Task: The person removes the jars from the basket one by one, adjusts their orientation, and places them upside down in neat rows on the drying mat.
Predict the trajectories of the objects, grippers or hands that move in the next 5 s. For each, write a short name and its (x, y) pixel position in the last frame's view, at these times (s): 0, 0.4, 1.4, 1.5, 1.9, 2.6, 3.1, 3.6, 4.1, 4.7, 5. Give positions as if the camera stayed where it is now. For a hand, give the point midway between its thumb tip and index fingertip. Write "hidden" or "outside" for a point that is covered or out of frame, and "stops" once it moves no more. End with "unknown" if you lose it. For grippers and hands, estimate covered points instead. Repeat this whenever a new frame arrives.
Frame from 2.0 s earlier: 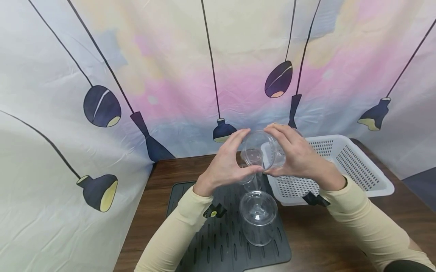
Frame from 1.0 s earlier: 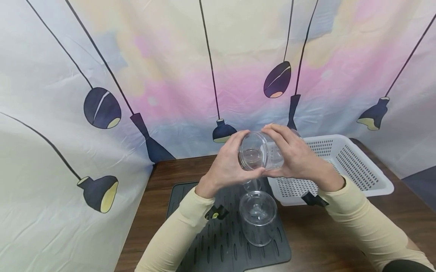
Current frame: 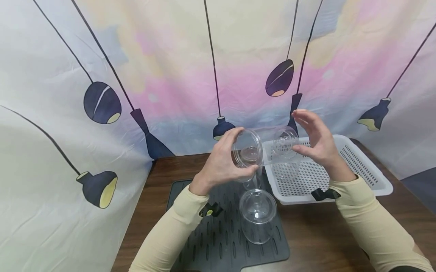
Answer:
large clear plastic jar: (266, 146) (268, 146) (267, 145) (267, 145) (267, 145) (267, 144) (268, 140) (266, 136) (265, 134) (256, 134) (251, 136)
left hand: (246, 148) (247, 149) (244, 148) (244, 148) (244, 148) (242, 148) (230, 149) (215, 159) unknown
right hand: (289, 130) (293, 126) (285, 132) (284, 132) (289, 137) (282, 132) (285, 128) (283, 124) (281, 122) (273, 118) (268, 119)

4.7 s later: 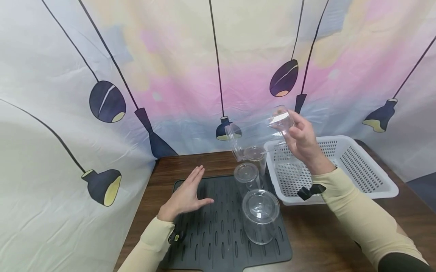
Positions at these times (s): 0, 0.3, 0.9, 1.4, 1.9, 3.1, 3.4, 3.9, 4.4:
large clear plastic jar: (260, 134) (255, 136) (244, 139) (236, 140) (232, 148) (227, 163) (227, 168) (228, 173) (229, 175)
left hand: (204, 184) (202, 191) (201, 200) (202, 205) (203, 206) unknown
right hand: (278, 119) (272, 119) (255, 123) (240, 127) (231, 135) (219, 153) (218, 158) (217, 163) (217, 166)

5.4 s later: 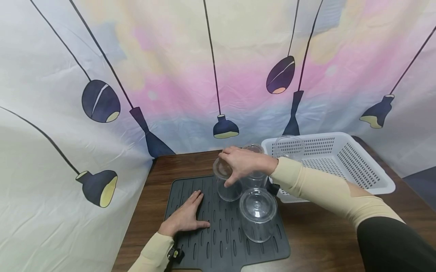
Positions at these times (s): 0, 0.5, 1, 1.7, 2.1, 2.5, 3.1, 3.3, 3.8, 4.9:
right hand: (216, 170) (216, 173) (215, 172) (215, 168) (217, 162) (220, 155) (233, 143) (236, 140) (251, 132) (281, 123)

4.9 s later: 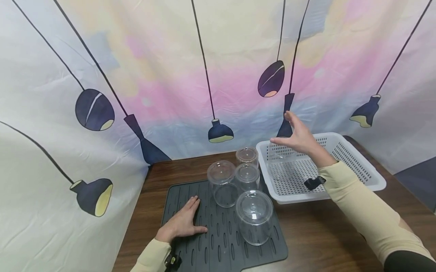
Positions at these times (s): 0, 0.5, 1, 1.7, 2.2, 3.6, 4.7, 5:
right hand: (274, 125) (281, 125) (282, 129) (280, 131) (279, 134) (278, 143) (281, 148) (282, 144)

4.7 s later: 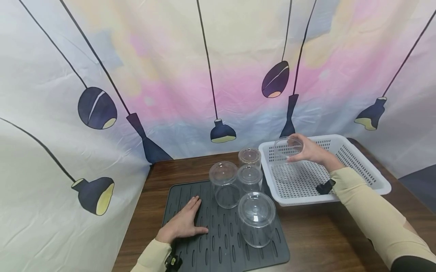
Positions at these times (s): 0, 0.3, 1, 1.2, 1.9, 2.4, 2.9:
large clear plastic jar: (287, 157) (288, 155) (291, 150) (292, 148) (292, 140) (288, 138) (283, 138)
left hand: (199, 215) (198, 213) (191, 189) (192, 183) (199, 165) (206, 156) (212, 151)
right hand: (284, 149) (285, 146) (289, 140) (289, 139) (286, 131) (278, 129) (272, 131)

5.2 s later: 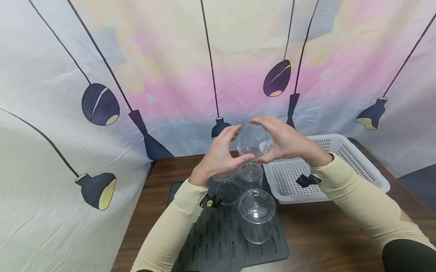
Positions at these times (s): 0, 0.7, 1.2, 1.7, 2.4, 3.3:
right hand: (249, 142) (247, 142) (247, 142) (247, 142) (250, 140) (273, 127)

